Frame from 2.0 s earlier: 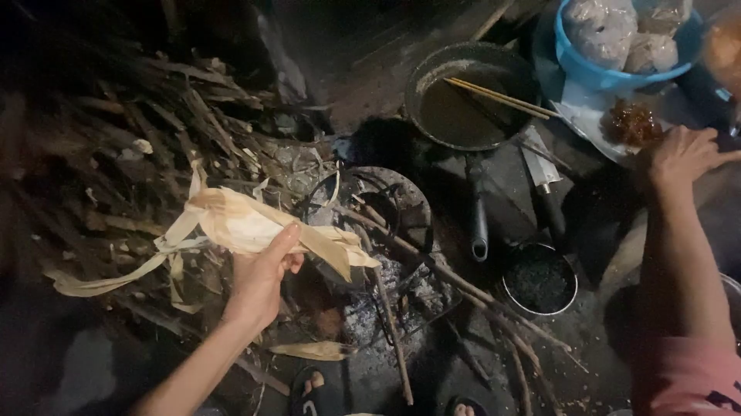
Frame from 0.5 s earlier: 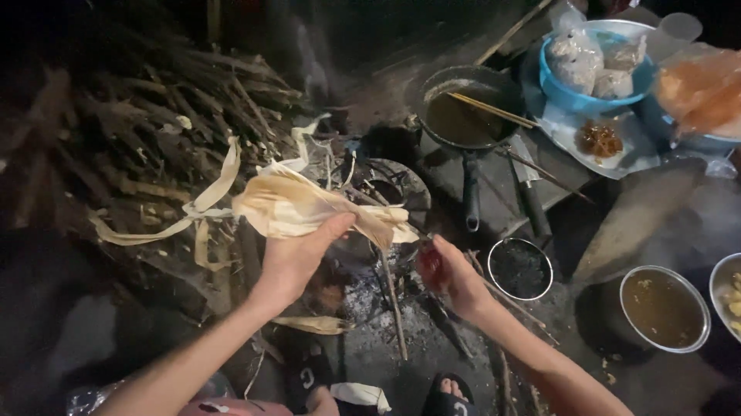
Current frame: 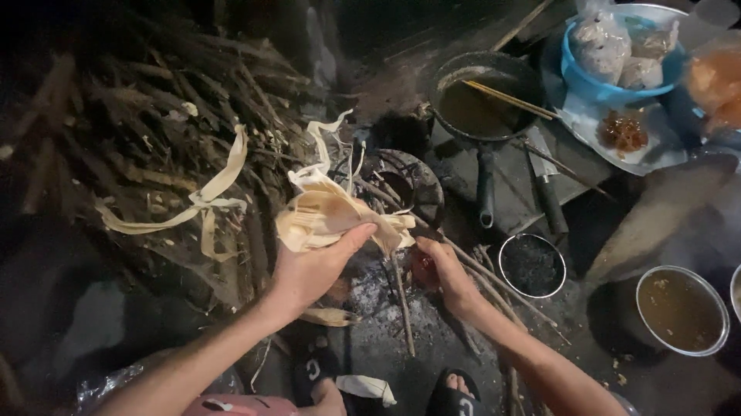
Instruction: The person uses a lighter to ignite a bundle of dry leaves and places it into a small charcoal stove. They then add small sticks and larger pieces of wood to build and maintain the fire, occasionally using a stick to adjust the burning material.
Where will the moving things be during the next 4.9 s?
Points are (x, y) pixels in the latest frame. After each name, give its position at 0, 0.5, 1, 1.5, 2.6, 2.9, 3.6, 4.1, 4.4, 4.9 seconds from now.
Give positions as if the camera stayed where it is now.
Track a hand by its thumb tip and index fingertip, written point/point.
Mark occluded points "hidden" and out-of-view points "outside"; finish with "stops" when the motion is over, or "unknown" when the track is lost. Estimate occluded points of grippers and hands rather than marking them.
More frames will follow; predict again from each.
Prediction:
bundle of dry corn husks: (336, 217) (342, 221) (347, 220) (352, 220) (359, 219) (362, 224) (365, 234) (366, 244) stops
left hand: (379, 237)/(352, 222) (382, 241)/(364, 235) (384, 234)/(367, 234) (397, 239)/(371, 235) (316, 228)/(380, 225) (366, 251)/(378, 214) (405, 239)/(389, 242) (404, 241)/(403, 237) (405, 245)/(407, 237) (404, 249)/(408, 243)
right hand: (414, 236)/(420, 273) (415, 242)/(402, 266) (413, 242)/(404, 262) (414, 241)/(408, 264) (409, 248)/(401, 274) (411, 248)/(404, 269) (415, 243)/(406, 265) (422, 240)/(415, 262) stops

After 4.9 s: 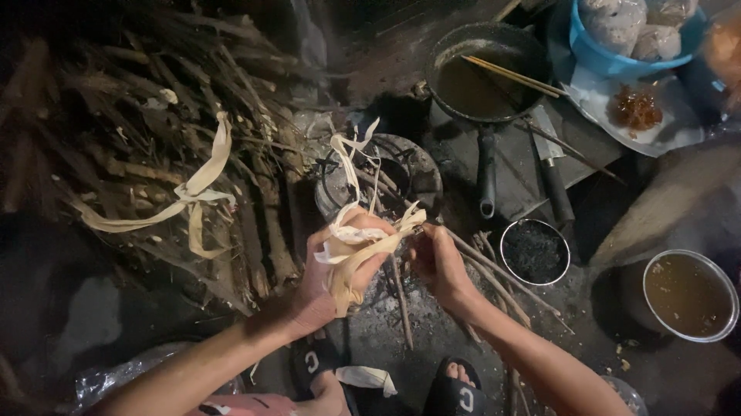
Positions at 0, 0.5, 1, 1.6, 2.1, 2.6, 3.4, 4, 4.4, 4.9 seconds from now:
bundle of dry corn husks: (357, 246) (357, 248) (367, 254) (399, 293) (414, 289) (393, 278) (372, 282) (378, 284) stops
red lighter: (419, 252) (419, 252) (433, 253) (428, 311) (437, 311) (403, 314) (414, 271) (412, 264) stops
left hand: (398, 245)/(402, 239) (396, 247)/(401, 243) (388, 240)/(381, 240) (410, 297)/(392, 305) (371, 306)/(386, 276) (405, 293)/(406, 293) (375, 295)/(375, 286) (380, 291)/(378, 282) stops
right hand: (420, 223)/(413, 250) (419, 220)/(409, 253) (431, 224)/(428, 257) (398, 314)/(398, 320) (406, 312)/(401, 312) (397, 326)/(402, 309) (414, 244)/(407, 273) (409, 242)/(409, 266) (418, 245)/(409, 267) (415, 245)/(408, 269)

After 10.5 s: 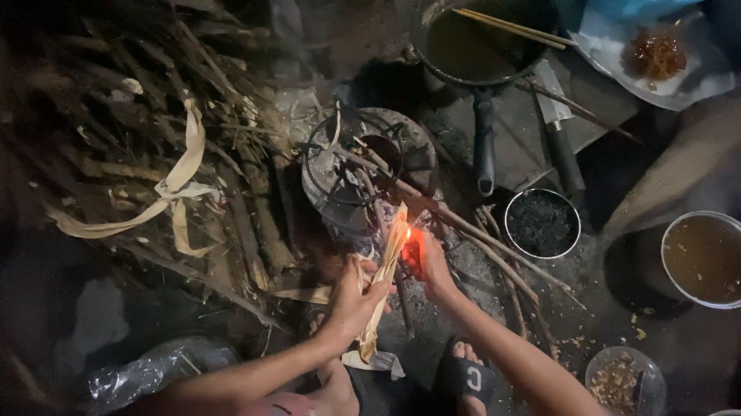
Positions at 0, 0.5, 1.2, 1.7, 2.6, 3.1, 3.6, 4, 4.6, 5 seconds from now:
bundle of dry corn husks: (383, 275) (386, 275) (382, 272) (383, 265) (391, 271) (397, 265) (402, 258) (399, 254) (401, 241) (392, 220)
red lighter: (412, 254) (420, 258) (608, 132) (606, 98) (582, 114) stops
left hand: (387, 280)/(374, 273) (390, 281)/(378, 274) (386, 277)/(376, 269) (387, 273)/(377, 267) (395, 277)/(380, 271) (408, 269)/(396, 263) (407, 263)/(398, 261) (409, 263)/(403, 258) (418, 243)/(398, 242) (413, 244)/(383, 227)
right hand: (417, 229)/(402, 252) (429, 228)/(418, 249) (594, 127)/(612, 123) (601, 96)/(611, 90) (602, 146)/(595, 134) (415, 306)/(425, 286) (403, 298)/(413, 269) (409, 300)/(411, 272) (407, 275)/(415, 253) (403, 255)/(410, 228)

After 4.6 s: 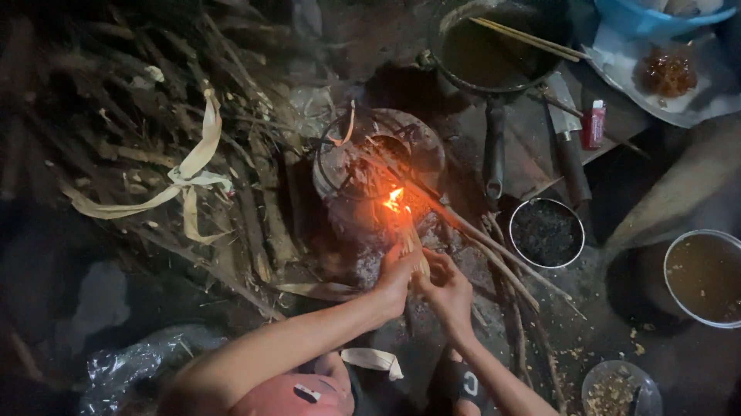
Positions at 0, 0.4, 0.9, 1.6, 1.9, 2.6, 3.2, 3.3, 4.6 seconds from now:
bundle of dry corn husks: (409, 240) (401, 219) (387, 195) stops
left hand: (426, 242)/(405, 241) (420, 244)/(392, 226) (397, 263)/(386, 244) (403, 281)/(384, 257) (400, 283)/(385, 257) (402, 284)/(388, 258) (397, 281)/(384, 260) (399, 282)/(394, 276) (403, 281)/(393, 260)
right hand: (413, 273)/(422, 252) (410, 253)/(419, 228) (400, 232)/(407, 214) (400, 228)/(407, 206) (399, 225)/(407, 205) (401, 220)/(419, 215) (401, 221)/(419, 213) (403, 223)/(421, 213) (398, 209)/(415, 201)

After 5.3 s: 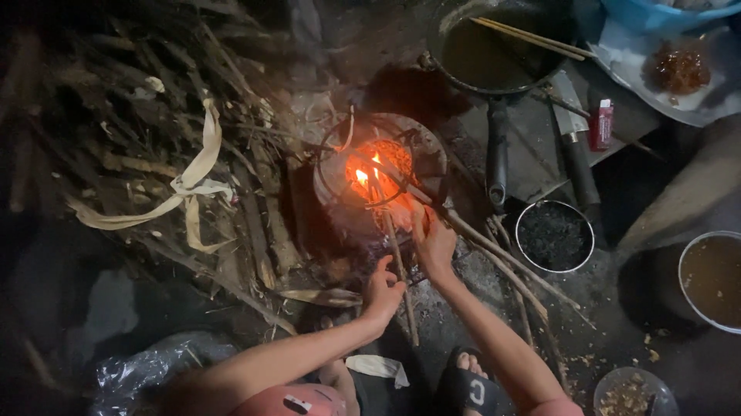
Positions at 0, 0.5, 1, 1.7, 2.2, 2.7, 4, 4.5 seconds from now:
long thin wooden stick: (469, 230) (469, 230) (469, 230) (469, 230) (469, 230) (468, 231) (458, 219) (460, 219)
left hand: (400, 283)/(390, 256) (398, 281)/(390, 256) (396, 279)/(390, 259) (398, 282)/(397, 290) (397, 281)/(398, 279) (398, 277)/(397, 284) (297, 279)/(298, 269) (275, 285)/(278, 273)
right hand: (413, 213)/(422, 209) (418, 215)/(418, 210) (401, 229)/(421, 217) (404, 211)/(415, 225) (400, 212)/(414, 221) (420, 218)/(432, 213) (425, 216)/(432, 217) (437, 222)/(447, 226)

